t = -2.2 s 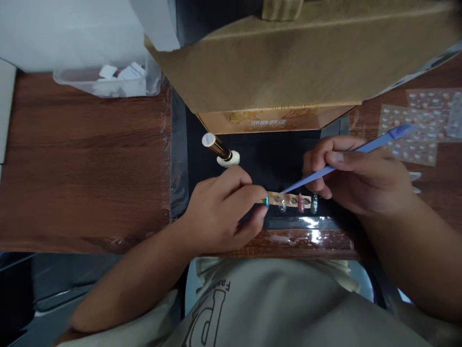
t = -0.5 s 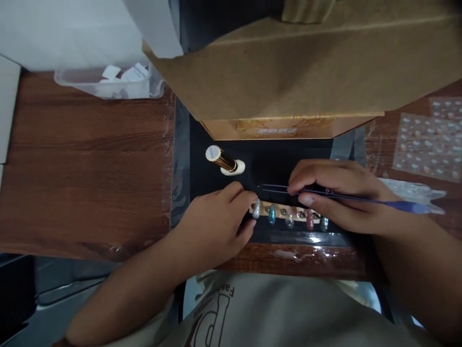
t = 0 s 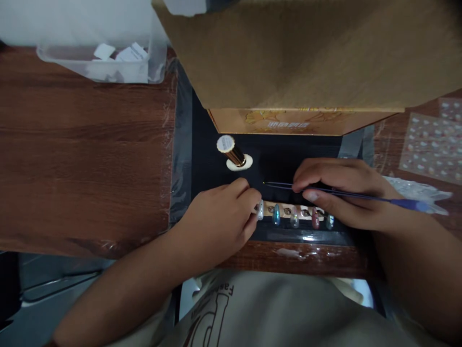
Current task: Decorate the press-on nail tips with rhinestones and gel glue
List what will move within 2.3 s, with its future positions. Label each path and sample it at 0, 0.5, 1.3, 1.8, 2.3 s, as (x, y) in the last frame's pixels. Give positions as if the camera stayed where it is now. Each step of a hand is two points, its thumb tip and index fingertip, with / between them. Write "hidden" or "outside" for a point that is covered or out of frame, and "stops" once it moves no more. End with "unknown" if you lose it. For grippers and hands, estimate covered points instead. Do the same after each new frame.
blue-purple tweezers: (348, 195) (349, 198) (383, 217) (386, 224) (383, 223)
left hand: (250, 213)/(253, 207) (250, 213)/(253, 206) (259, 225)/(262, 195) (272, 223)/(274, 203) (272, 224)/(273, 203)
right hand: (305, 198)/(297, 200) (307, 200)/(296, 203) (359, 234)/(335, 233) (353, 232)/(330, 230) (352, 233)/(329, 230)

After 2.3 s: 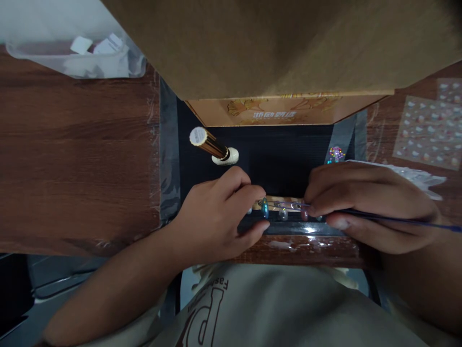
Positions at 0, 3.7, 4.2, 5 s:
blue-purple tweezers: (365, 214) outside outside (433, 211)
left hand: (261, 218)/(260, 197) (169, 217)/(156, 196) (161, 129)/(145, 100) (195, 123)/(188, 109)
right hand: (333, 225)/(313, 223) outside outside (441, 214)/(417, 198)

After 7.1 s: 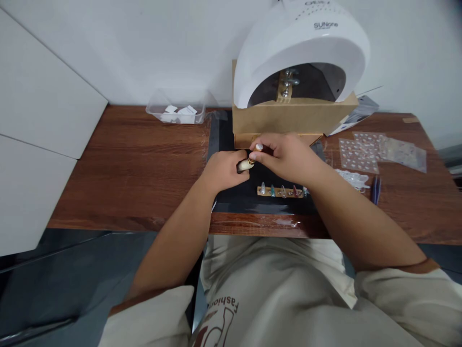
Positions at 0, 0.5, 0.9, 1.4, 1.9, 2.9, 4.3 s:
gold bottle cap with brush: (256, 152) (287, 146) (281, 172) (278, 170) stops
right hand: (253, 155)/(255, 155) (287, 143)/(283, 145) (277, 171)/(278, 175) (272, 166)/(275, 172) (274, 166)/(276, 171) (272, 167)/(276, 173) (274, 163)/(275, 167)

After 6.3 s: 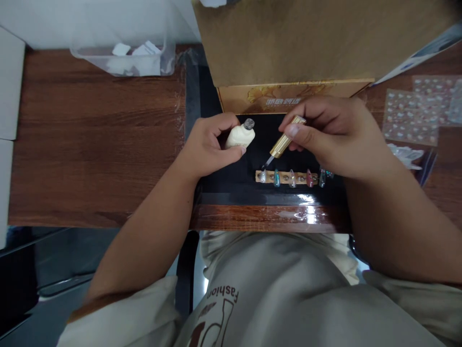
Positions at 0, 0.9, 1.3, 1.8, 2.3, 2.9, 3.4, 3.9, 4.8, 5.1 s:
cream gel glue bottle: (240, 136) (242, 140) (245, 146) (245, 147) (246, 148) (247, 148) (241, 141) stops
gold bottle cap with brush: (287, 138) (348, 104) (342, 99) (335, 101) (308, 114) (290, 124) (314, 129) (292, 147) (289, 161) (298, 155)
left hand: (243, 151)/(235, 145) (244, 154)/(238, 147) (247, 157)/(243, 152) (248, 158)/(244, 152) (249, 158)/(245, 154) (251, 157)/(248, 152) (248, 155)/(244, 148) stops
right hand: (283, 128)/(283, 136) (359, 93)/(332, 99) (359, 89)/(336, 90) (346, 89)/(326, 90) (311, 112)/(299, 107) (287, 125)/(284, 121) (320, 121)/(310, 126) (287, 149)/(289, 152) (280, 169)/(282, 168) (290, 159)/(289, 159)

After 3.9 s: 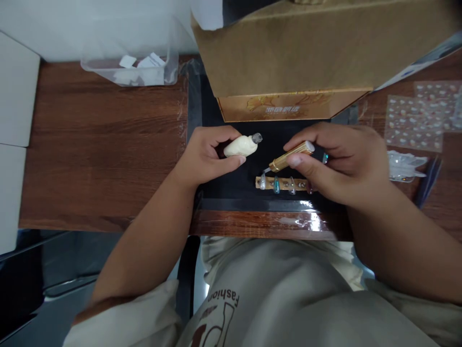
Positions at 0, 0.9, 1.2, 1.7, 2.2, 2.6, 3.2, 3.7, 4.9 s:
cream gel glue bottle: (241, 147) (242, 146) (243, 146) (243, 146) (242, 145) (242, 146) (241, 146) (244, 151) (252, 156)
gold bottle cap with brush: (291, 157) (287, 170) (297, 165) (294, 162) (293, 162) (296, 159) (293, 162) (346, 124) (299, 139)
left hand: (248, 160)/(244, 154) (247, 160)/(242, 155) (247, 161)/(243, 154) (247, 162)/(243, 155) (247, 160)/(244, 151) (248, 161)/(245, 151) (249, 162)/(246, 152) (250, 166)/(248, 158) (259, 170)/(253, 165)
right hand: (285, 159)/(288, 161) (279, 179)/(281, 178) (289, 169)/(287, 168) (289, 164)/(290, 165) (287, 167)/(288, 167) (287, 163)/(289, 164) (288, 163)/(288, 165) (355, 119)/(333, 119) (291, 144)/(288, 141)

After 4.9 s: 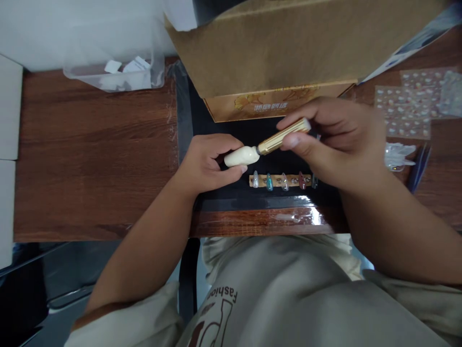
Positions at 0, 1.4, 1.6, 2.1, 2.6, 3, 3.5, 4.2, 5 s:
gold bottle cap with brush: (284, 137) (297, 142) (290, 145) (291, 144) (292, 146) (287, 154) (290, 155) (292, 153) (291, 158)
left hand: (249, 170)/(244, 165) (242, 165)/(238, 158) stops
right hand: (276, 142)/(274, 139) (288, 135)/(292, 144) (283, 139)/(287, 144) (284, 138)/(287, 144) (283, 141)/(290, 147) (278, 150)/(283, 156) (280, 150)/(284, 156) (282, 150)/(288, 157) (282, 156)/(287, 162)

